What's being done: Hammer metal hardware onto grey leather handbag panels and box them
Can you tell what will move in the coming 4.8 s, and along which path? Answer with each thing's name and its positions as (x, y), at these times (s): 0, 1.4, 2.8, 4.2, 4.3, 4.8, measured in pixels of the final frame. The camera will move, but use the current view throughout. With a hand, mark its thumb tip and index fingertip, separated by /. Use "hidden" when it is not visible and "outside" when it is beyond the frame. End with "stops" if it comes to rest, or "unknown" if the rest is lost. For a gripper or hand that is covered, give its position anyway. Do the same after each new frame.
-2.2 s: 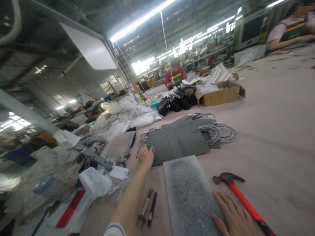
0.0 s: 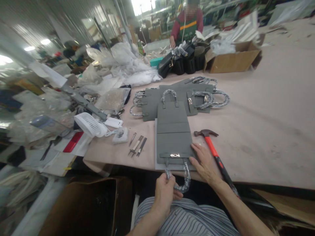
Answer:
silver two-prong punch: (136, 146) (136, 146) (152, 152) (151, 155) stops
left hand: (176, 170)/(175, 179) (175, 176)/(174, 182) (157, 154)/(157, 151) (157, 155)/(158, 153) stops

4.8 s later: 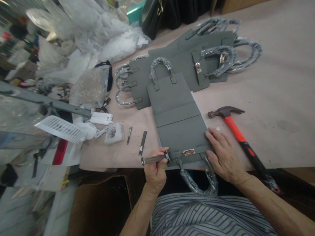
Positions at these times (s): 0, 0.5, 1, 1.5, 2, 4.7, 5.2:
silver two-prong punch: (155, 159) (157, 159) (158, 160) (161, 162) (158, 160) hidden hidden
left hand: (164, 158)/(165, 156) (166, 159)/(167, 156) (166, 159)/(167, 157) (170, 161)/(171, 160) (168, 159)/(170, 160) unknown
right hand: (207, 150)/(205, 132) (208, 150)/(205, 131) (208, 150)/(205, 132) (208, 150)/(205, 133) (207, 150)/(205, 133) (314, 170)/(297, 169) unknown

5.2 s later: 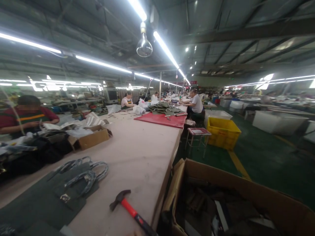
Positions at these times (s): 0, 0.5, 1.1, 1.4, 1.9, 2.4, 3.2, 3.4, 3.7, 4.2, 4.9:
grey leather handbag panel with handles: (34, 224) outside outside outside outside outside outside outside outside outside outside

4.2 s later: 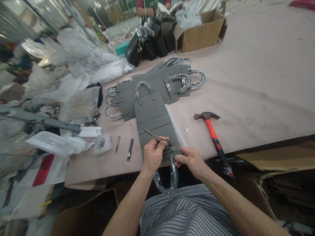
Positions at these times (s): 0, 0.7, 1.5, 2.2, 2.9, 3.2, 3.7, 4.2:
claw hammer with red and black handle: (215, 139) (215, 139) (215, 139) (222, 147) (226, 147) (228, 147) (212, 142) (212, 142)
silver two-prong punch: (156, 136) (161, 139) (173, 148) (177, 149) (176, 148) (177, 149) (176, 148) (123, 134)
left hand: (165, 140)/(167, 139) (169, 144)/(170, 142) (176, 149)/(177, 146) (178, 150)/(180, 148) (178, 150)/(179, 148) (178, 150)/(180, 149) (178, 150)/(181, 148) (129, 138)/(130, 144)
right hand: (175, 158)/(175, 158) (175, 156)/(177, 157) (190, 160)/(186, 158) (213, 135)/(214, 139) unknown

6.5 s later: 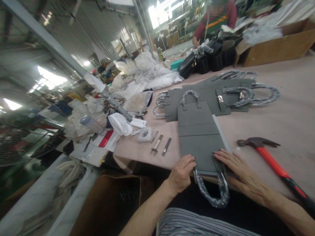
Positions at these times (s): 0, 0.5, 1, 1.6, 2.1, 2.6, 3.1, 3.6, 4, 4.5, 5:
dark flat metal punch: (167, 146) (167, 146) (167, 146) (170, 142) (188, 145) (192, 152) (194, 153) (196, 155) (198, 157) (198, 156) (200, 158)
left hand: (190, 169)/(198, 164) (195, 171)/(199, 162) (167, 150)/(167, 146) (175, 149)/(171, 151) (195, 152)/(189, 145) (196, 154)/(194, 150) (199, 156)/(198, 154) (201, 159)/(201, 158) (202, 159)/(204, 159) (203, 160)/(205, 160) (204, 161)/(206, 161)

